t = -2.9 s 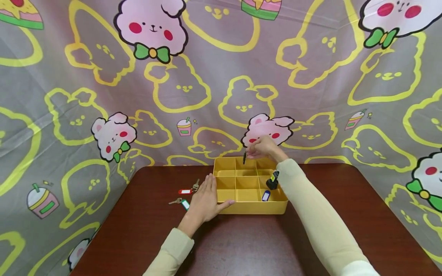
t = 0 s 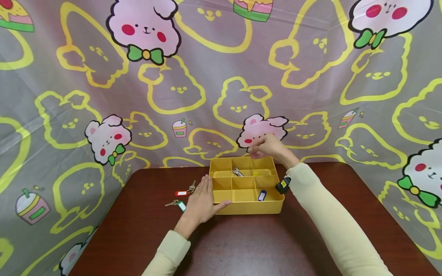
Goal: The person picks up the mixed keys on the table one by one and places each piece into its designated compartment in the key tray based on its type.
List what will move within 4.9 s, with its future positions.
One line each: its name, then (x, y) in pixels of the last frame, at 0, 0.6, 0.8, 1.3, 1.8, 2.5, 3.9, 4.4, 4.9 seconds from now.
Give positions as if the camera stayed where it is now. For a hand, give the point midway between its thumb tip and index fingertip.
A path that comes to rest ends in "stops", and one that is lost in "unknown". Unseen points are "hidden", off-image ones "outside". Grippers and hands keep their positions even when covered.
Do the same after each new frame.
right hand: (249, 150) (257, 152) (260, 153) (271, 154) (281, 159) (291, 163) (297, 176) (298, 181) (298, 181)

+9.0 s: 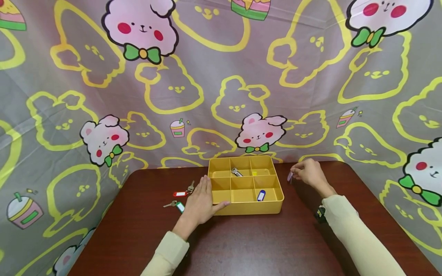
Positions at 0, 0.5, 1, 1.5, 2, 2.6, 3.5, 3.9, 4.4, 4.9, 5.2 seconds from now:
key with lilac tag: (291, 176) (289, 175) (287, 170) (285, 166) (281, 165) (277, 165) (263, 164) (257, 166) (251, 168) (247, 171) (245, 172)
right hand: (293, 170) (292, 168) (290, 164) (288, 161) (285, 158) (279, 158) (264, 157) (258, 159) (253, 160) (248, 163) (246, 164)

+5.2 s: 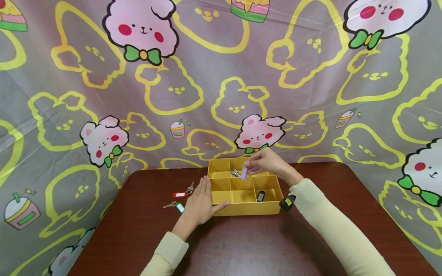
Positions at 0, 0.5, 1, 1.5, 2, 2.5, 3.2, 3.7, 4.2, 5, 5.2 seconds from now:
key with lilac tag: (244, 173) (241, 177) (239, 181) (239, 183) (237, 184) (239, 197) stops
right hand: (245, 165) (242, 168) (240, 172) (239, 175) (238, 178) (240, 178) (243, 176) (247, 172) (251, 172) (259, 172) (261, 173)

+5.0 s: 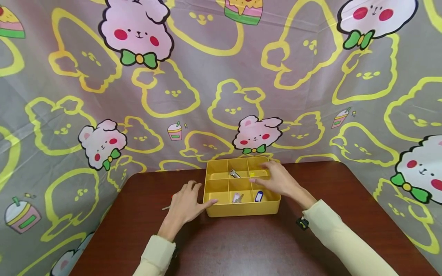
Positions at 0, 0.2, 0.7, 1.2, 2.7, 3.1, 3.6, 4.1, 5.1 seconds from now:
left hand: (207, 192) (205, 193) (198, 196) (192, 199) (183, 216) (183, 219) (182, 220) stops
right hand: (256, 173) (259, 173) (262, 178) (264, 179) unknown

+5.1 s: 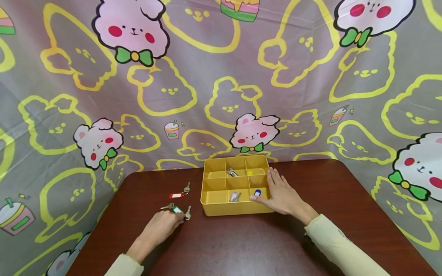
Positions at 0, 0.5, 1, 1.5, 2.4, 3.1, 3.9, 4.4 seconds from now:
left hand: (181, 223) (184, 223) (184, 223) (184, 221) (184, 221) (184, 221) (188, 216) (190, 213)

